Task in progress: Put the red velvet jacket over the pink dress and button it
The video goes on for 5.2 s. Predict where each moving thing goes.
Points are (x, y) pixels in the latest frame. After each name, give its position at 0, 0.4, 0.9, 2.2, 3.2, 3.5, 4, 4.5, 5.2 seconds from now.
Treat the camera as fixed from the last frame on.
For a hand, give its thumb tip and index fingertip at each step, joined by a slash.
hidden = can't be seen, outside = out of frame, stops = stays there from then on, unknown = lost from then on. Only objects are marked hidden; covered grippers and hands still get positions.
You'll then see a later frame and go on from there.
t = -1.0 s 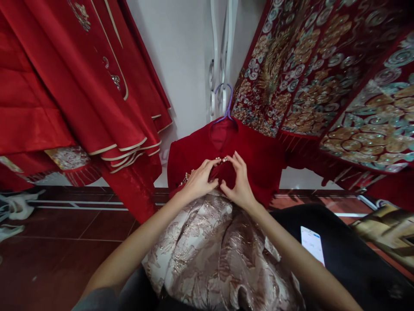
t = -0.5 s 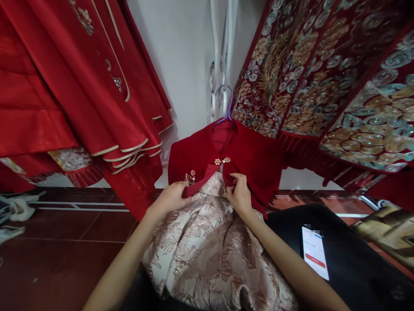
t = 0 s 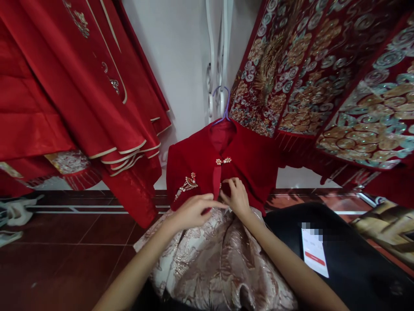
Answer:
left hand: (206, 208)/(225, 203) (213, 214)/(225, 196) (217, 218)/(228, 216) (197, 180)/(195, 175) (196, 183)/(195, 177) (193, 195)/(195, 194) (196, 203)/(198, 202) (194, 202)/(197, 200) (195, 195)/(197, 195)
right hand: (223, 189)/(224, 183) (245, 173)/(248, 174) (212, 193)/(213, 182) (200, 178)/(204, 178) (204, 178)/(204, 179) (225, 190)/(222, 190) (216, 208)/(217, 200) (217, 203)/(217, 199) (204, 191)/(204, 190)

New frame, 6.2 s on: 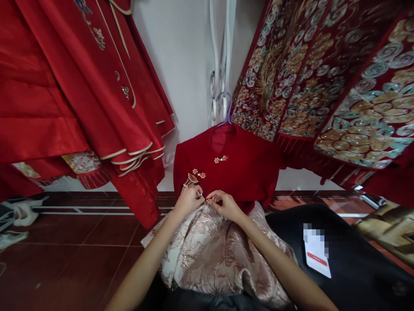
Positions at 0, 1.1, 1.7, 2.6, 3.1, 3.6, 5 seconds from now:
left hand: (200, 197)/(202, 196) (200, 196)/(202, 195) (201, 197)/(203, 193) (199, 194)/(202, 193) (202, 195)/(203, 194) (202, 196)/(203, 195) (199, 173)/(203, 171)
right hand: (210, 202)/(207, 199) (208, 194)/(203, 185) (208, 192)/(205, 190) (208, 194)/(205, 191) (212, 195)/(209, 193) (214, 197)/(210, 192) (226, 197)/(228, 194)

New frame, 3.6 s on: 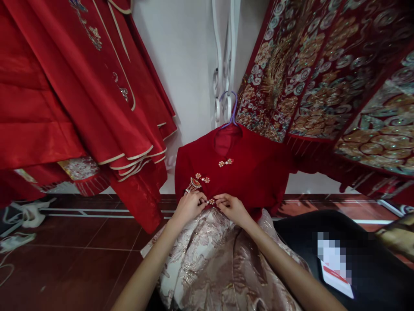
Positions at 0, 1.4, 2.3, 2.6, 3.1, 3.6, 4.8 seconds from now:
red velvet jacket: (231, 175) (230, 174) (236, 176) (242, 176) (251, 179) (237, 152) (204, 175)
pink brocade dress: (221, 259) (221, 259) (221, 259) (221, 259) (221, 259) (221, 259) (231, 242)
left hand: (205, 204)/(207, 202) (202, 179)/(206, 176) (227, 170)/(227, 166) (232, 166)/(231, 165) (232, 160)/(230, 160) (210, 148)/(208, 154) (194, 152)/(188, 152)
right hand: (218, 204)/(214, 199) (231, 205)/(234, 202) (243, 221)/(244, 216) (252, 225)/(253, 216) (240, 181)/(237, 167) (250, 161)/(261, 149) (280, 150)/(276, 147)

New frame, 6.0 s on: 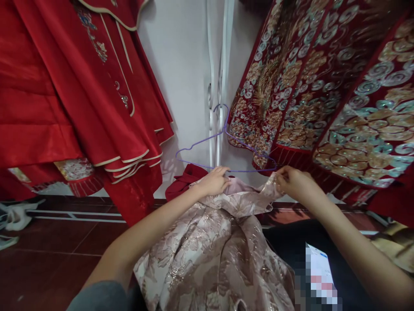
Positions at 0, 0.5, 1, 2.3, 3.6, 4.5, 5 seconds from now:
red velvet jacket: (189, 179) (189, 179) (189, 179) (189, 179) (209, 153) (230, 160) (223, 159)
left hand: (232, 184)/(229, 184) (230, 187)/(228, 189) (172, 159)/(170, 161) (191, 150)/(189, 154) (200, 126)/(198, 128) (194, 153)/(192, 151) (171, 152)/(166, 152)
right hand: (277, 175)/(277, 176) (263, 153)/(260, 152) (254, 150)/(253, 148) (256, 150)/(253, 150) unknown

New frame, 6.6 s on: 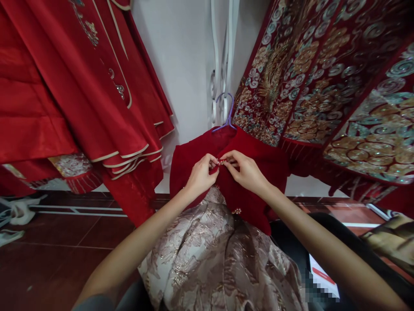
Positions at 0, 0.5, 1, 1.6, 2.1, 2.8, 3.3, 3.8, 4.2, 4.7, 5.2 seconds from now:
left hand: (218, 169)/(219, 165) (222, 166)/(222, 165) (222, 167)/(223, 165) (224, 172)/(228, 165) (201, 200)/(204, 186) (219, 222)/(221, 194) (219, 215)/(223, 199) (221, 226)/(226, 211) (199, 190)/(203, 188) (193, 185)/(194, 181) (194, 185)/(194, 179)
right hand: (226, 164)/(221, 161) (227, 164)/(223, 160) (227, 165)/(226, 155) (231, 166)/(228, 153) (224, 197)/(223, 183) (243, 188)/(244, 190) (222, 201)/(222, 191) (217, 207)/(221, 194) (218, 200)/(216, 190) stops

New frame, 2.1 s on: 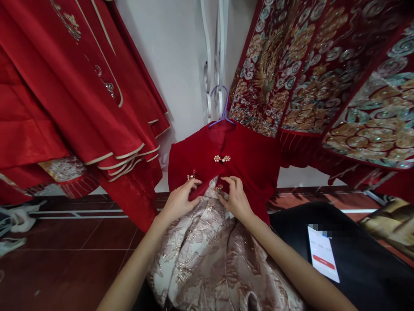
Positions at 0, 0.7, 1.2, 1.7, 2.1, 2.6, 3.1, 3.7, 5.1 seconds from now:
left hand: (200, 198)/(202, 184) (220, 219)/(220, 191) (219, 212)/(222, 195) (221, 223)/(226, 208) (198, 188)/(201, 186) (191, 183)/(192, 179) (193, 184)/(192, 178) (195, 186)/(192, 179) (195, 175)/(194, 176)
right hand: (224, 193)/(221, 179) (241, 184)/(243, 185) (221, 198)/(221, 188) (216, 204)/(220, 191) (217, 197)/(215, 187) (216, 197)/(213, 187) (217, 197)/(213, 187) (216, 197)/(213, 188) (210, 186)/(210, 180)

